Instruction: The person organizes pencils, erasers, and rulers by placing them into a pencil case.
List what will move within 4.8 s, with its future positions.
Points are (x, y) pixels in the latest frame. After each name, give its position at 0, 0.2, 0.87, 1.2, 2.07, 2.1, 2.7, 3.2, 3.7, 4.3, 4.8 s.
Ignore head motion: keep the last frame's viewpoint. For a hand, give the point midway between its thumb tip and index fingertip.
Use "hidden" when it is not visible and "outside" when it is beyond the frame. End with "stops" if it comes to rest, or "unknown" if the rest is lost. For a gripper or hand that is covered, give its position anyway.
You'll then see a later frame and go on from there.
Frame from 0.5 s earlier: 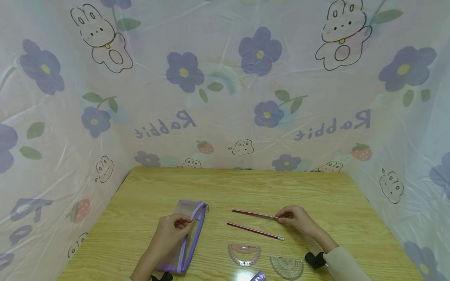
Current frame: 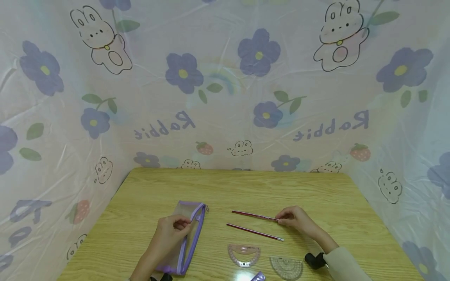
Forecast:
red striped pencil: (259, 216) (259, 216) (260, 214) (260, 213) (252, 215) (252, 215) (248, 215) (242, 215) (238, 215) (233, 214) (229, 215)
right hand: (279, 222) (280, 222) (281, 221) (281, 221) (274, 221) (274, 221) (269, 221) (264, 221) (259, 221) (255, 220) (251, 221)

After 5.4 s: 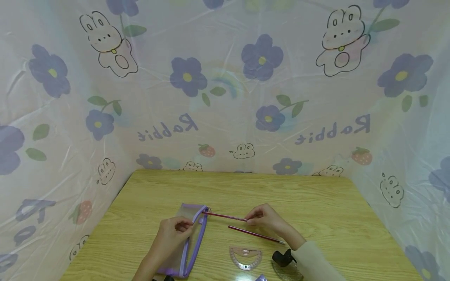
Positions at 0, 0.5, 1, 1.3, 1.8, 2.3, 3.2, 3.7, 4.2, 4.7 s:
red striped pencil: (227, 216) (223, 215) (220, 214) (218, 214) (214, 215) (211, 215) (207, 216) (204, 218) (201, 220) (198, 223)
right hand: (249, 223) (244, 221) (241, 221) (239, 220) (234, 221) (229, 222) (224, 225) (220, 228) (215, 232) (210, 235)

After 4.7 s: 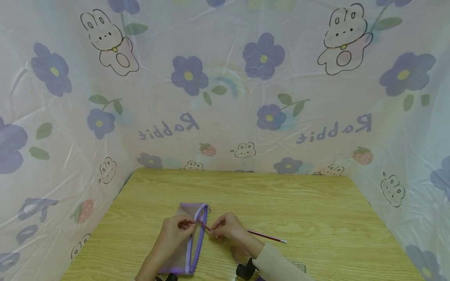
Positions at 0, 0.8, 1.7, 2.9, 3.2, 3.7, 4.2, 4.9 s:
red striped pencil: (199, 222) (195, 228) (190, 232) hidden hidden hidden hidden hidden
right hand: (212, 234) (203, 242) (193, 248) (198, 243) (202, 238) (210, 232) (222, 227) (237, 221)

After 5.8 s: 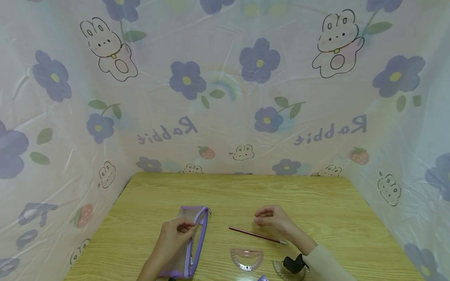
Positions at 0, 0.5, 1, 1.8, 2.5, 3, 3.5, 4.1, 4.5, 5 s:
right hand: (258, 219) (265, 219) (272, 223) (275, 232) (276, 238) (277, 241) (277, 243) (277, 242) stops

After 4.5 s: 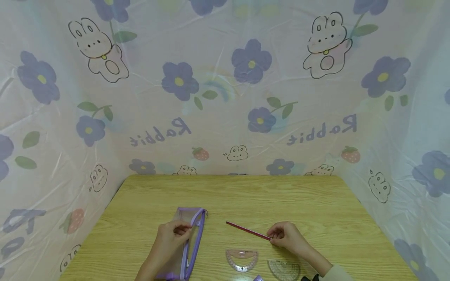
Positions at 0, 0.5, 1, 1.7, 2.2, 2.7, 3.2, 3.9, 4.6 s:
red striped pencil: (254, 233) (254, 231) (254, 231) (254, 230) (254, 229) (252, 228) (249, 227) (245, 227) (239, 226)
right hand: (271, 241) (273, 238) (272, 239) (272, 237) (272, 236) (271, 234) (269, 233) (264, 232) (260, 231)

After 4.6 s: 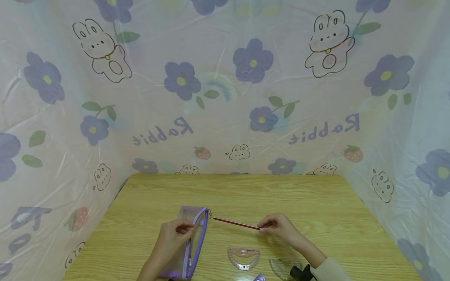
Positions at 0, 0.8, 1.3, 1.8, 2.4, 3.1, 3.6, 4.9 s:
red striped pencil: (241, 225) (232, 225) (224, 223) (217, 224) (210, 221) (205, 219) (202, 220) (194, 230)
right hand: (261, 230) (250, 229) (243, 229) (235, 229) (227, 229) (220, 227) (216, 230) (198, 239)

